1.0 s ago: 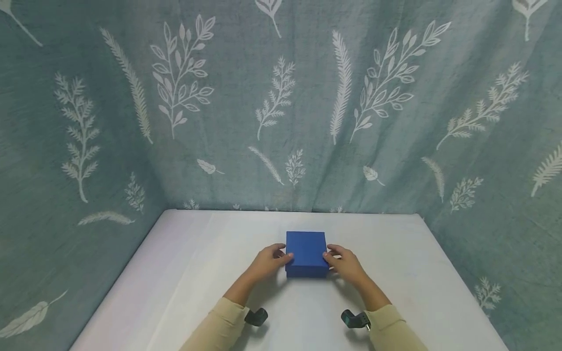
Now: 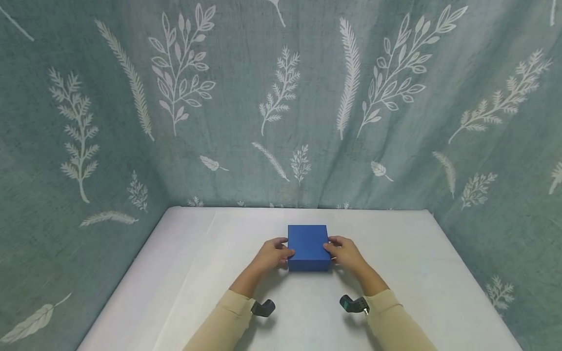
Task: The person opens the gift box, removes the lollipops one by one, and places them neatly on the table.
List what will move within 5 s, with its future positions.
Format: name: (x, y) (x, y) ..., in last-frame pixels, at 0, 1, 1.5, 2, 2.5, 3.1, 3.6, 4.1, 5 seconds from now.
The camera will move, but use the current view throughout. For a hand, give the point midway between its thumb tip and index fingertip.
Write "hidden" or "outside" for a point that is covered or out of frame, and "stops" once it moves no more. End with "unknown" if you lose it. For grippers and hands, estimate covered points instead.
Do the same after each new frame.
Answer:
blue gift box lid: (308, 244) (305, 240) (295, 228) (288, 236) (282, 239) (250, 253) (214, 268) (189, 282) (175, 296)
left hand: (284, 244) (278, 237) (267, 226) (258, 231) (253, 239) (222, 254) (182, 272) (158, 284) (142, 295)
right hand: (318, 242) (317, 234) (309, 226) (304, 235) (297, 241) (261, 261) (225, 274) (201, 289) (189, 303)

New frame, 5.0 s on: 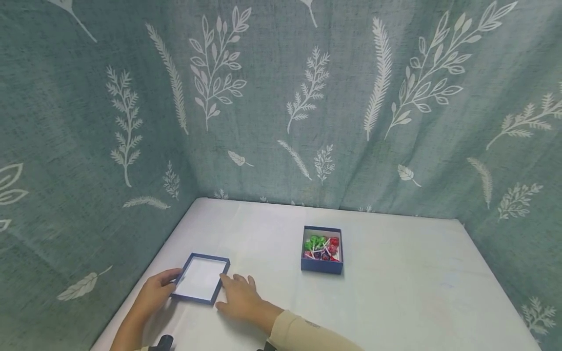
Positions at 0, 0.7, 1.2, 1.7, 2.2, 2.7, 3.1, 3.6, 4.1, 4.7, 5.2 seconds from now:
green lollipop: (314, 239) (314, 239) (314, 239) (314, 239) (312, 241) (313, 237) (317, 230) (337, 226) (353, 232) (360, 231) (358, 232)
left hand: (171, 275) (246, 238) (289, 241) (301, 245) stops
right hand: (212, 288) (252, 268) (292, 247) (309, 229) (306, 237) (304, 234) (308, 228) (327, 225) (343, 229) (352, 229) (350, 230)

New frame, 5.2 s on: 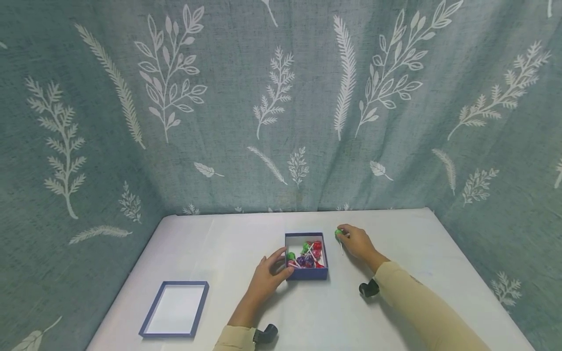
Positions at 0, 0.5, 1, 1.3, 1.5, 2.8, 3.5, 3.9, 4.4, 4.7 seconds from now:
right hand: (330, 231) (330, 231) (333, 231) (331, 233) (328, 237) (297, 247) (294, 246) (295, 248) (290, 246) (291, 237)

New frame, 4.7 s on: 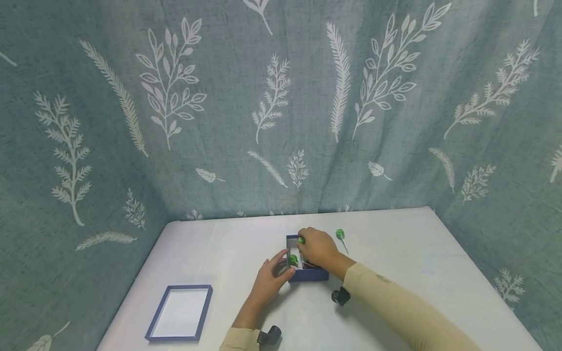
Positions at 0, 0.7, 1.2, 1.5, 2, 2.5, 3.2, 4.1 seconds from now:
green lollipop: (301, 240) (314, 232) (319, 228) (329, 227) (344, 225) (352, 225) (355, 228) (354, 229)
right hand: (291, 239) (302, 228) (308, 225) (317, 223) (333, 222) (342, 222) (346, 225) (346, 227)

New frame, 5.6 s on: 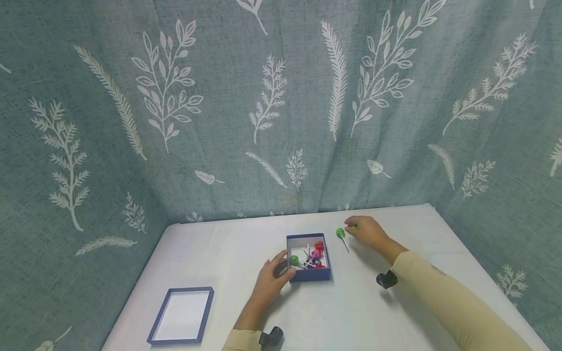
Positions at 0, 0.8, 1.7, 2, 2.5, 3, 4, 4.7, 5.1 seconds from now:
green lollipop: (294, 260) (294, 260) (293, 257) (296, 250) (313, 224) (342, 220) (371, 226) stops
right hand: (337, 225) (302, 241) (286, 257) (287, 247) (303, 221) (333, 219) (362, 223) stops

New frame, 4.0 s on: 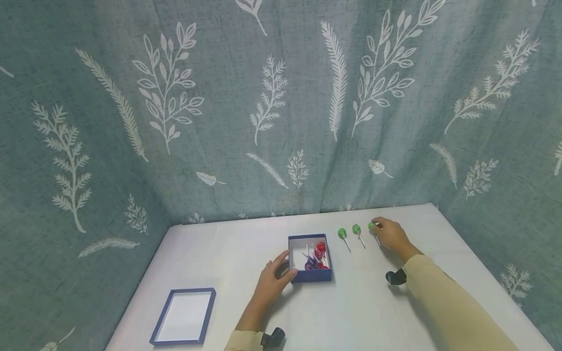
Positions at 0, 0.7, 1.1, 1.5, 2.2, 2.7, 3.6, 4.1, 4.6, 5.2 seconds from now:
right hand: (364, 223) (363, 225) (364, 227) (364, 227) (366, 226) (364, 226) (326, 238) (308, 244) (305, 253) (300, 254)

